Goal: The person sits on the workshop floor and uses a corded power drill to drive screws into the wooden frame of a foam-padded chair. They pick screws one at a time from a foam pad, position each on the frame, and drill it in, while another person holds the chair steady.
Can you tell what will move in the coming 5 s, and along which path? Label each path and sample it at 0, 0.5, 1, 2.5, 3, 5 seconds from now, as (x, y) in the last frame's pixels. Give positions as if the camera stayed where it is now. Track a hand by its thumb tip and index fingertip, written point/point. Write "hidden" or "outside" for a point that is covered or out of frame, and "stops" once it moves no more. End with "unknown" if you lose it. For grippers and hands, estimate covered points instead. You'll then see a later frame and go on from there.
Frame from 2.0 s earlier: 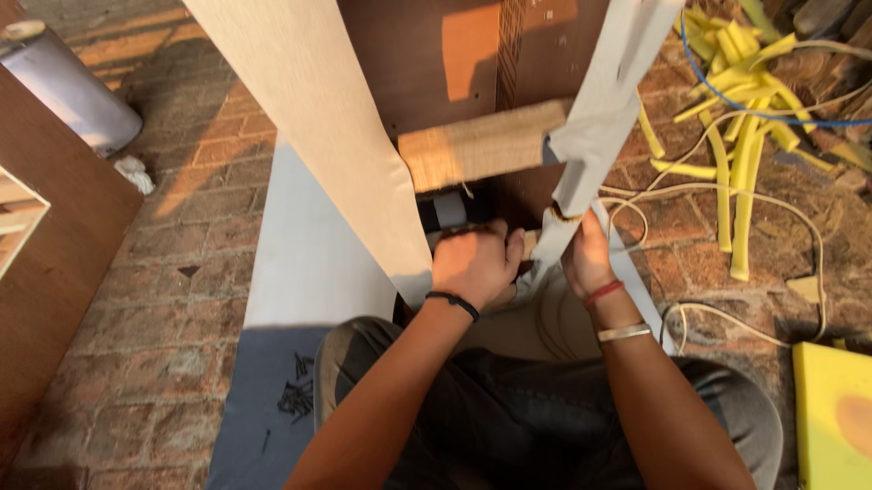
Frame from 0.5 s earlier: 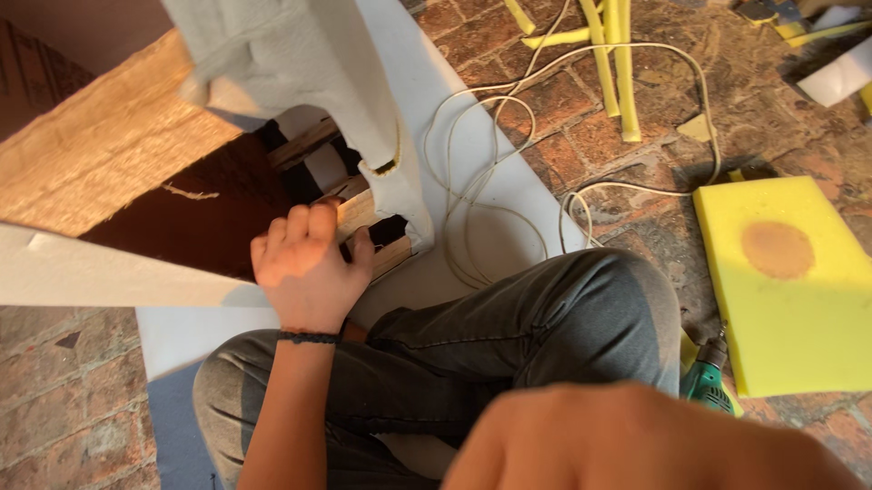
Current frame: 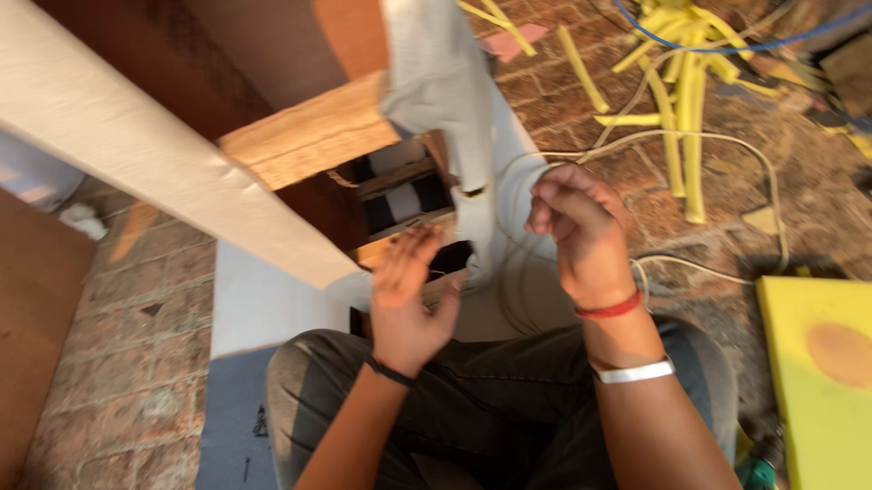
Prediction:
cream upholstered wooden chair frame: (307, 143) (237, 144) stops
left hand: (452, 275)/(437, 229) (419, 307)/(424, 299) (422, 290)/(430, 283) (425, 301)/(437, 300) (424, 304)/(434, 303) (431, 302)/(442, 301)
right hand: (552, 188)/(539, 187) (484, 236)/(474, 236) (481, 242)/(467, 230) (476, 429)/(483, 438) (476, 267)/(475, 284) unknown

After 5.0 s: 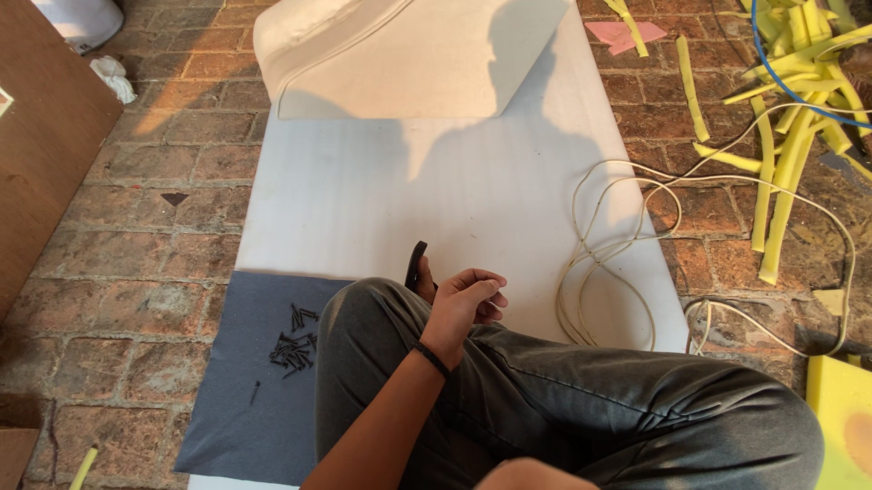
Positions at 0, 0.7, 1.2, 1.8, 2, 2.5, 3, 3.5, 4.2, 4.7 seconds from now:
cream upholstered wooden chair frame: (409, 57) (409, 57) (409, 57) (409, 57) (409, 57) (497, 100) (496, 86) (537, 83) (505, 183) (505, 183)
left hand: (492, 282)/(501, 285) (493, 282)/(503, 285) (492, 285)/(502, 288) (473, 277)/(474, 271) (449, 246)/(409, 225) (417, 187)/(373, 150) (427, 180)/(394, 149) (447, 198)/(423, 157) (297, 330)/(282, 314) (316, 357)/(300, 345)

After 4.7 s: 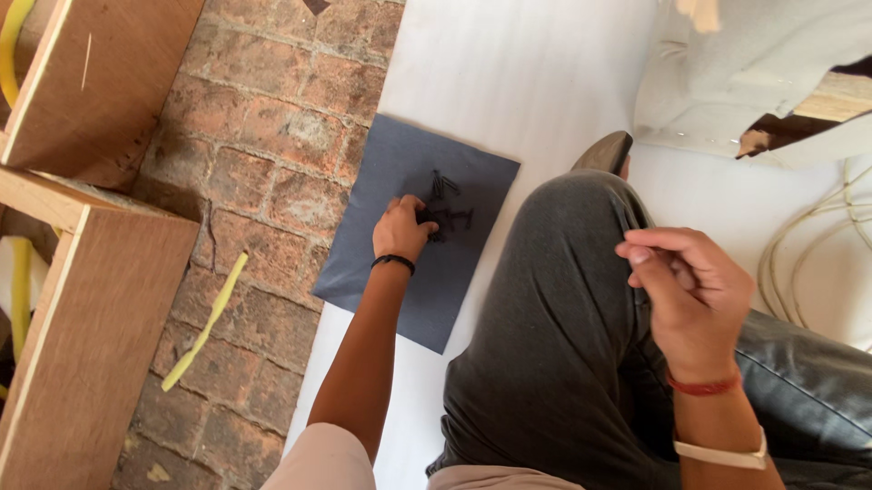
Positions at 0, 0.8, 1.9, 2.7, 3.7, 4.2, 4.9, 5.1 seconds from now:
black screw: hidden (769, 251) outside outside outside outside outside outside
black screw: hidden (762, 275) outside outside outside outside outside hidden
left hand: (432, 224)/(418, 207) (721, 278)/(728, 252) outside outside outside outside outside outside
right hand: (634, 245)/(631, 234) (799, 326)/(807, 294) outside outside outside outside outside outside

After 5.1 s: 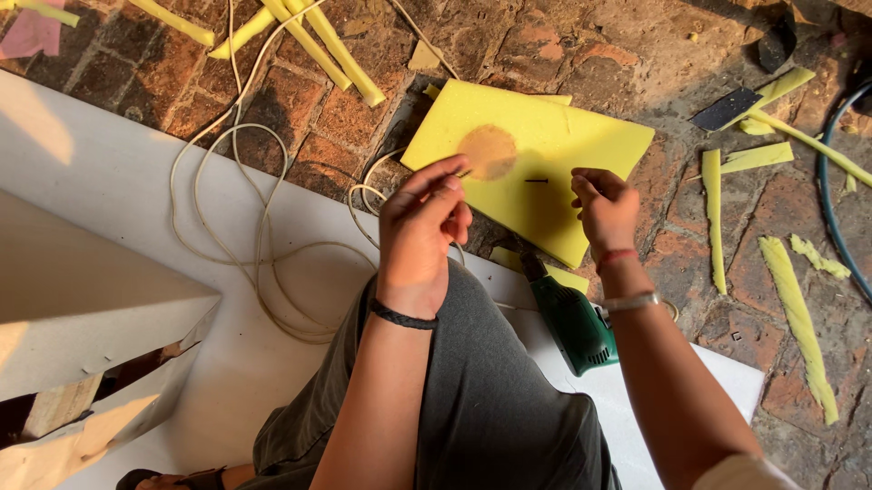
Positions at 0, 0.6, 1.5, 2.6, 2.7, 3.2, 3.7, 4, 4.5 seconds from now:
black screw: (462, 173) (511, 197) (496, 151) (504, 157) (505, 158) (518, 140) (549, 161) stops
black screw: hidden hidden (459, 168) (462, 165) (462, 165) (464, 165) (474, 168) (491, 177) (486, 188)
left hand: (458, 185)/(465, 161) (499, 189)/(503, 196) (449, 170)/(464, 166) (455, 169)/(467, 161) (455, 170)/(467, 162) (456, 169)/(468, 161) (463, 170)/(474, 169) (484, 181)/(489, 166) (470, 177)/(484, 165)
right hand: (573, 174)/(568, 171) (529, 194)/(515, 182) (505, 141)/(501, 134) (504, 157)/(517, 150) (512, 155)/(512, 152) (530, 132)/(532, 136) (560, 149)/(567, 151) (524, 193)/(511, 182) (502, 186)/(491, 189)

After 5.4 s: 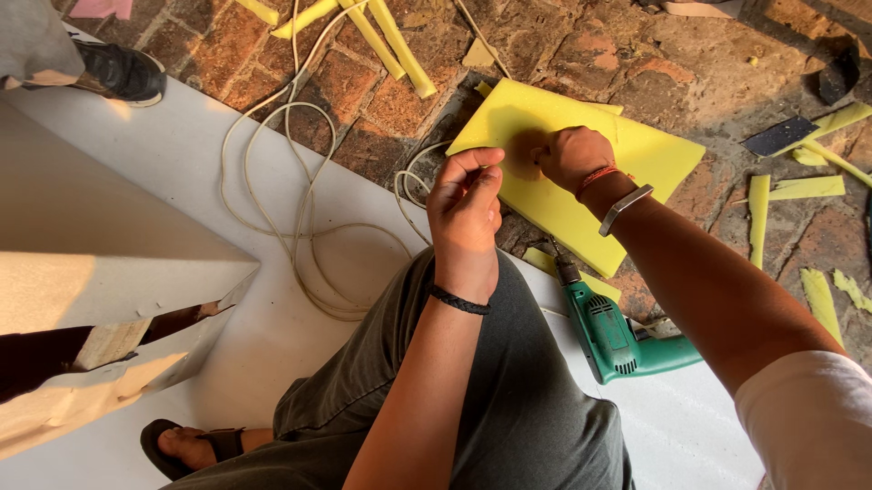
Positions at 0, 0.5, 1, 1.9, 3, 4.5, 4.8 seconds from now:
black screw: (540, 166) (543, 159) (552, 162) (585, 159) stops
black screw: hidden hidden (483, 198) (534, 181) (533, 160) (579, 151) (579, 151)
left hand: (496, 169)/(499, 156) (502, 170)/(502, 155) (484, 167)/(505, 155) (519, 174)/(525, 155) (496, 173)/(484, 144) stops
right hand: (535, 156)/(554, 157) (550, 163)/(547, 159) (562, 158)/(568, 161) (545, 191)/(537, 178) (533, 154)/(545, 150) (601, 137)/(606, 137) (624, 186)/(626, 182)

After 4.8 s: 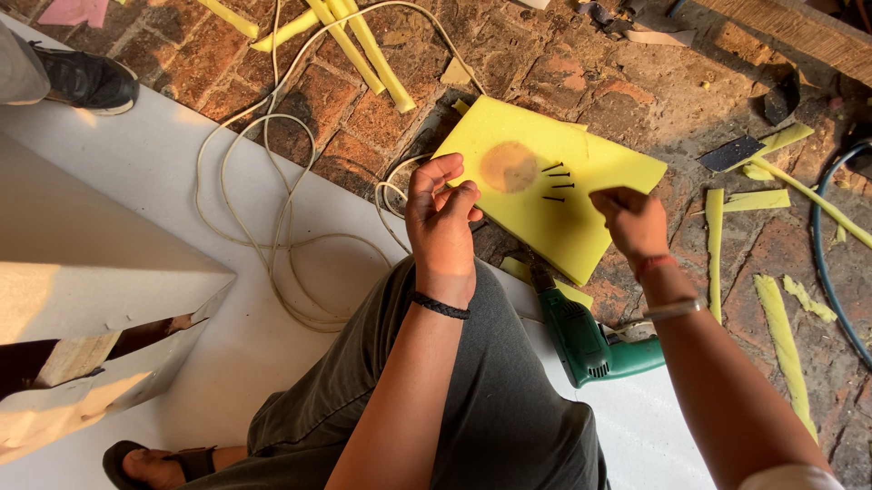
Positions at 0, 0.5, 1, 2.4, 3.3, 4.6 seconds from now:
green corded power drill: (579, 340) (579, 340) (579, 340) (615, 275) (203, 372) (173, 396)
black screw: (553, 199) (553, 196) (564, 198) hidden outside outside
left hand: (471, 187)/(459, 161) (482, 184)/(475, 164) (529, 193)/(530, 185) (359, 319)/(368, 311) outside outside
right hand: (594, 199)/(596, 195) (562, 201)/(565, 193) (581, 218)/(575, 216) (616, 288)/(627, 261) (244, 381)/(224, 349) (227, 384)/(212, 357)

